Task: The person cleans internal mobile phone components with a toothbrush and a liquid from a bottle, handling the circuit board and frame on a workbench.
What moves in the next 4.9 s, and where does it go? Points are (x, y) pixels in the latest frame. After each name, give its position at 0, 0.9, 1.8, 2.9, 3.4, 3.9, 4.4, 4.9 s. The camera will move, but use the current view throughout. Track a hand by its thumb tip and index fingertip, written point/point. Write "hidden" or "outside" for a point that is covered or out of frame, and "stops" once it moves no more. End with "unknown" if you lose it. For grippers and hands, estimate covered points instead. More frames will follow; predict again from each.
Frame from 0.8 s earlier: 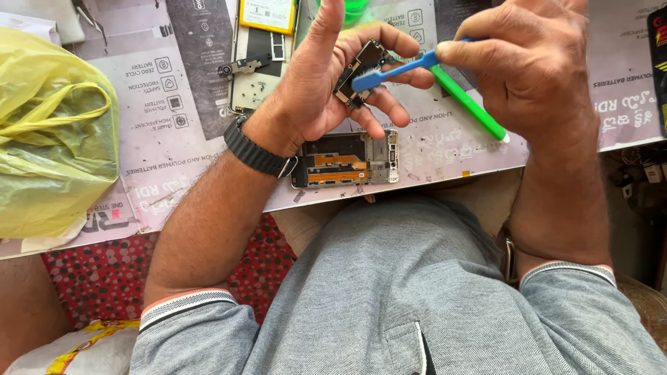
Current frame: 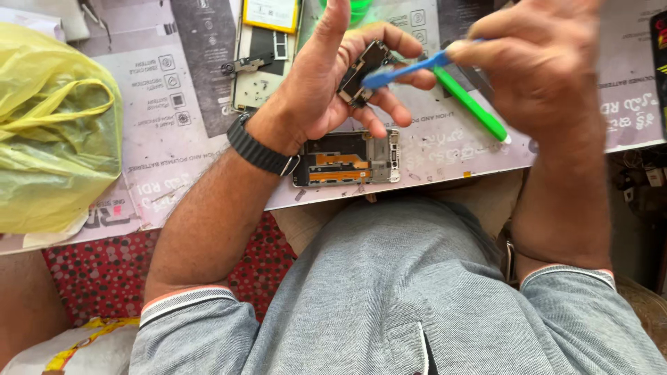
blue toothbrush: (436, 58) (433, 64) (428, 68) (428, 69) (429, 69) (430, 70) (418, 75) (420, 75)

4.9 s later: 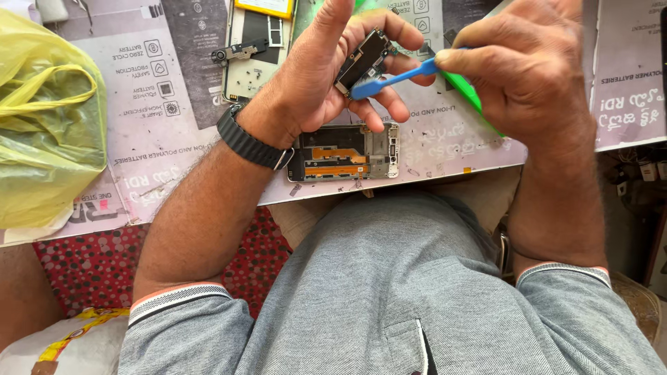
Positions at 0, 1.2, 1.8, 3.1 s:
blue toothbrush: (425, 68) (451, 43) (446, 58) (402, 57)
black phone circuit board: (364, 63) (357, 65) (358, 64) (363, 82)
left hand: outside/(416, 40) outside/(414, 38) outside/(414, 38) outside/(429, 19)
right hand: (473, 59)/(456, 60) (488, 45)/(465, 54) (483, 53)/(472, 54) (390, 70)/(407, 50)

